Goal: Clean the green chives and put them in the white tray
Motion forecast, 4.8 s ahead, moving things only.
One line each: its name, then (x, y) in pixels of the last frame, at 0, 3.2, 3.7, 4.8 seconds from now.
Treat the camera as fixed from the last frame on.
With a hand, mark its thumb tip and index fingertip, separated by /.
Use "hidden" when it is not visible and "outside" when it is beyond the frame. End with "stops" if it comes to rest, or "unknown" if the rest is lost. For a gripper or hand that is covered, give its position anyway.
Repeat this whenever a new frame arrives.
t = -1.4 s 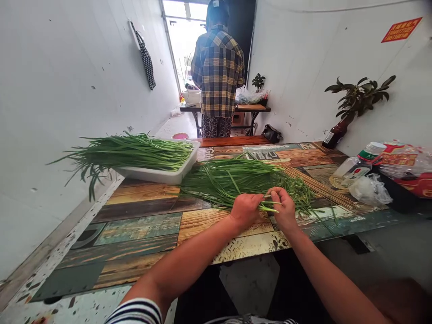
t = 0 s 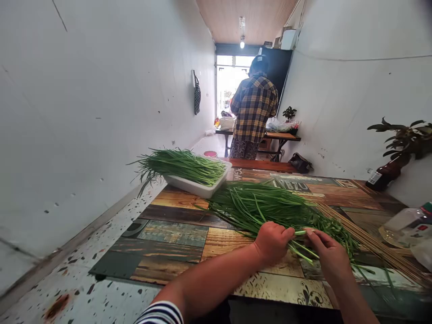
bunch of green chives: (265, 227) (262, 230) (258, 219) (267, 218)
left hand: (292, 241)/(291, 236) (292, 241)/(291, 238) (281, 224)/(283, 225) (287, 229)/(295, 221)

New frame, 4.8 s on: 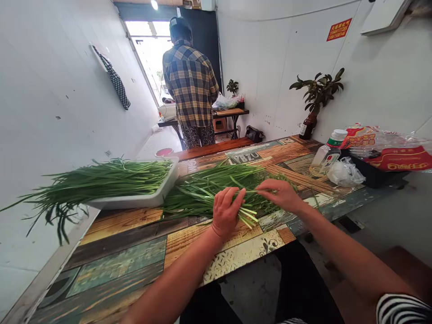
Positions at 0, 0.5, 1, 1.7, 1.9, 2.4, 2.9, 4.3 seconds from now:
left hand: (240, 201)/(244, 191) (247, 208)/(250, 199) (249, 209)/(250, 204) (243, 201)/(244, 197) (244, 203)/(249, 192) (243, 202)/(245, 195) (244, 206)/(246, 200) (244, 207)/(246, 200)
right hand: (259, 193)/(256, 193) (255, 204)/(253, 203) (258, 206)/(260, 211) (261, 180)/(259, 180) (264, 197)/(259, 196) (267, 201)/(263, 202) (259, 201)/(257, 201) (250, 191)/(254, 197)

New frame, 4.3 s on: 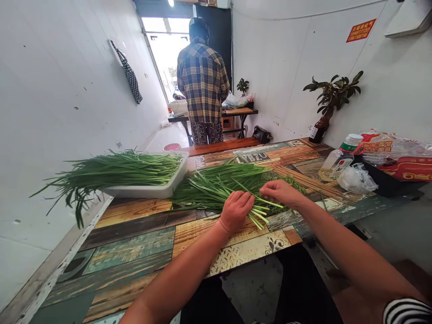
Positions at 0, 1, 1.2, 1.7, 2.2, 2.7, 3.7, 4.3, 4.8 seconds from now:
left hand: (252, 205)/(255, 199) (260, 211)/(265, 200) (264, 214)/(270, 202) (255, 204)/(257, 200) (255, 205)/(260, 197) (251, 202)/(252, 200) (254, 202)/(259, 193) (257, 204)/(257, 198) (255, 204)/(256, 198)
right hand: (259, 190)/(262, 196) (263, 204)/(272, 214) (265, 211)/(273, 219) (272, 171)/(270, 171) (272, 198)/(272, 200) (276, 183)/(278, 190) (275, 198)/(271, 198) (266, 200)/(263, 201) (276, 183)/(279, 191)

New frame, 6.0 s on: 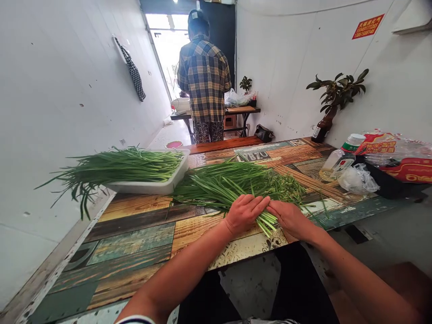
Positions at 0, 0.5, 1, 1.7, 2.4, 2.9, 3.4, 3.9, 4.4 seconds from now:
bunch of green chives: (235, 200) (209, 182) (205, 183) (233, 191) stops
left hand: (262, 210)/(268, 201) (218, 167)/(221, 165) (226, 184)/(233, 172) (254, 192)/(258, 186) (256, 193)/(259, 189) (251, 192)/(254, 186) (253, 198)/(261, 194) (251, 194)/(257, 190) (254, 195)/(259, 194)
right hand: (269, 209)/(272, 217) (273, 174)/(267, 170) (271, 180)/(269, 181) (267, 190)/(266, 189) (267, 190)/(265, 192) (268, 200)/(274, 205) (272, 193)/(272, 194) (280, 180)/(279, 184) (268, 190)/(270, 198)

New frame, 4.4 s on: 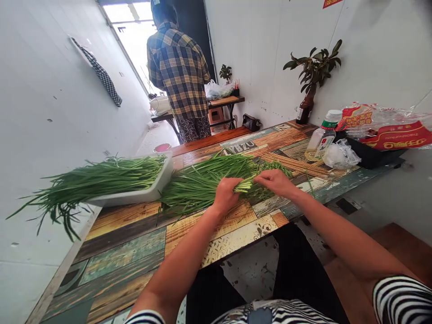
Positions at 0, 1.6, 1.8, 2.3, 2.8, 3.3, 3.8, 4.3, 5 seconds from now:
bunch of green chives: (218, 188) (216, 188) (209, 183) (50, 132) (87, 160) (105, 174) (105, 176) (102, 175) hidden
left hand: (240, 187)/(245, 185) (239, 186)/(241, 178) (220, 173)/(221, 170) outside unknown
right hand: (253, 180)/(256, 187) (242, 166)/(243, 168) (225, 178)/(222, 171) (226, 179)/(223, 171) (226, 180)/(223, 172) (227, 180)/(223, 171) (227, 179)/(224, 171) (224, 178)/(219, 169) (252, 155)/(249, 154)

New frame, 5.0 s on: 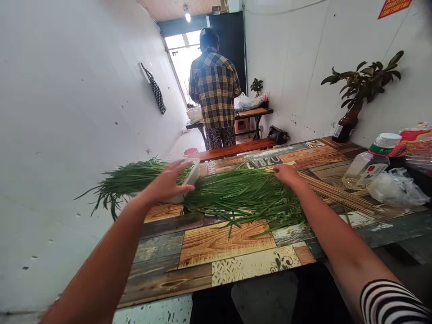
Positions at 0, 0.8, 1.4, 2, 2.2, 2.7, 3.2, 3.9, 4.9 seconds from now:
few green chive stalks: hidden hidden (234, 208) (227, 207) (210, 211) (214, 205) (216, 206) (228, 210) (226, 207)
left hand: (194, 188)/(192, 162) (261, 203)/(260, 191) (262, 206)/(264, 198) (251, 198)/(254, 198) (237, 189)/(240, 184) (242, 191)/(244, 188) (247, 192)/(247, 189) (257, 205)/(262, 202) (251, 198)/(255, 190)
right hand: (277, 172)/(274, 171) (280, 193)/(274, 189) (263, 208)/(260, 208) (280, 201)/(277, 195) (280, 204)/(278, 204) (275, 176)/(272, 173) (275, 185)/(271, 183) (292, 196)/(287, 188) (274, 179)/(271, 179)

